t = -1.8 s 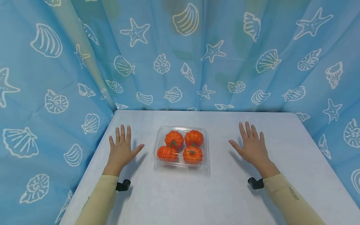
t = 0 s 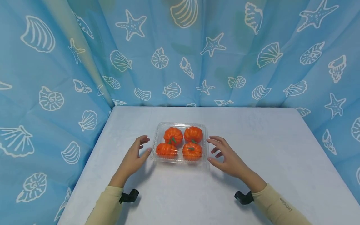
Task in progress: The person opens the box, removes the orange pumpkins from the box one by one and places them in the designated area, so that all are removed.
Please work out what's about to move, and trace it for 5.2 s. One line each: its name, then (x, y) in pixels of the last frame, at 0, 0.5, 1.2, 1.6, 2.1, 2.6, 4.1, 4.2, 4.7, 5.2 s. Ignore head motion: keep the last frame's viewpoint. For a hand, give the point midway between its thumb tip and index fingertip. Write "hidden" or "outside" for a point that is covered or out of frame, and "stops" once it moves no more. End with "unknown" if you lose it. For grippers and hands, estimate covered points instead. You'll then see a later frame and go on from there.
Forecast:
left hand: (154, 141) (159, 144) (161, 148) (160, 147) (161, 146) (159, 146) stops
right hand: (209, 148) (203, 154) (202, 152) stops

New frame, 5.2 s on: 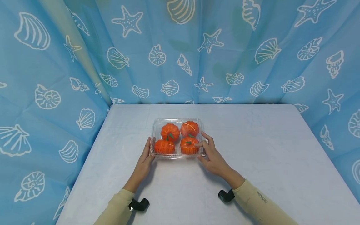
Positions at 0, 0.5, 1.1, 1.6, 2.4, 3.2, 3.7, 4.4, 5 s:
right hand: (198, 149) (198, 148) (199, 147) (200, 147) (200, 146) (201, 146) (200, 145) (203, 143) (202, 142)

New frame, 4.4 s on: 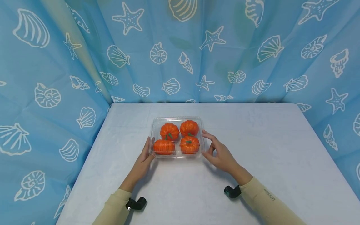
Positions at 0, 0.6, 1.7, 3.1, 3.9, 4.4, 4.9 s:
left hand: (156, 143) (156, 144) (154, 146) (155, 148) (154, 150) stops
right hand: (204, 143) (203, 141) (203, 133) (204, 115) (205, 104) (204, 99) (202, 105)

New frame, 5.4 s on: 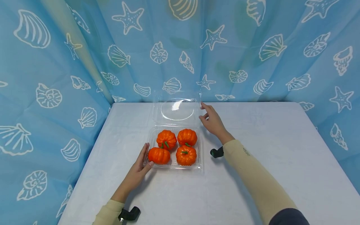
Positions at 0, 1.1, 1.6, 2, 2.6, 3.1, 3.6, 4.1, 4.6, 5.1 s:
small orange pumpkin: (187, 137) (187, 137) (187, 137) (187, 137) (188, 138) (187, 137) (187, 136) (190, 133) (193, 132) (198, 129)
right hand: (202, 110) (202, 115) (201, 117) (196, 125) (189, 136) (189, 136) (190, 135) (194, 131) (197, 130) (204, 127)

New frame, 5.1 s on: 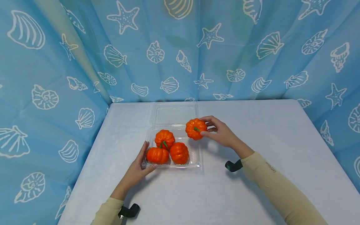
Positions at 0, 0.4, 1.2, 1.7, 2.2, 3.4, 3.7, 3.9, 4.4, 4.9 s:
small orange pumpkin: (196, 129) (203, 126) (214, 128) stops
right hand: (202, 126) (209, 123) (220, 125) (222, 124) (222, 124) (218, 124) (208, 127) (202, 130) (189, 137) (179, 148)

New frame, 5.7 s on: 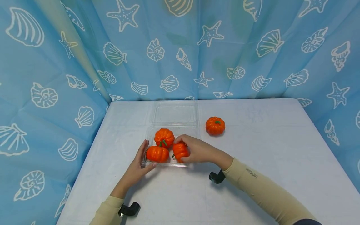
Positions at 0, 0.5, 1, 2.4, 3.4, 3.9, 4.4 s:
small orange pumpkin: (181, 152) (184, 152) (185, 151) (201, 136) (235, 128) stops
right hand: (181, 150) (182, 152) (184, 150) (205, 136) (240, 128) stops

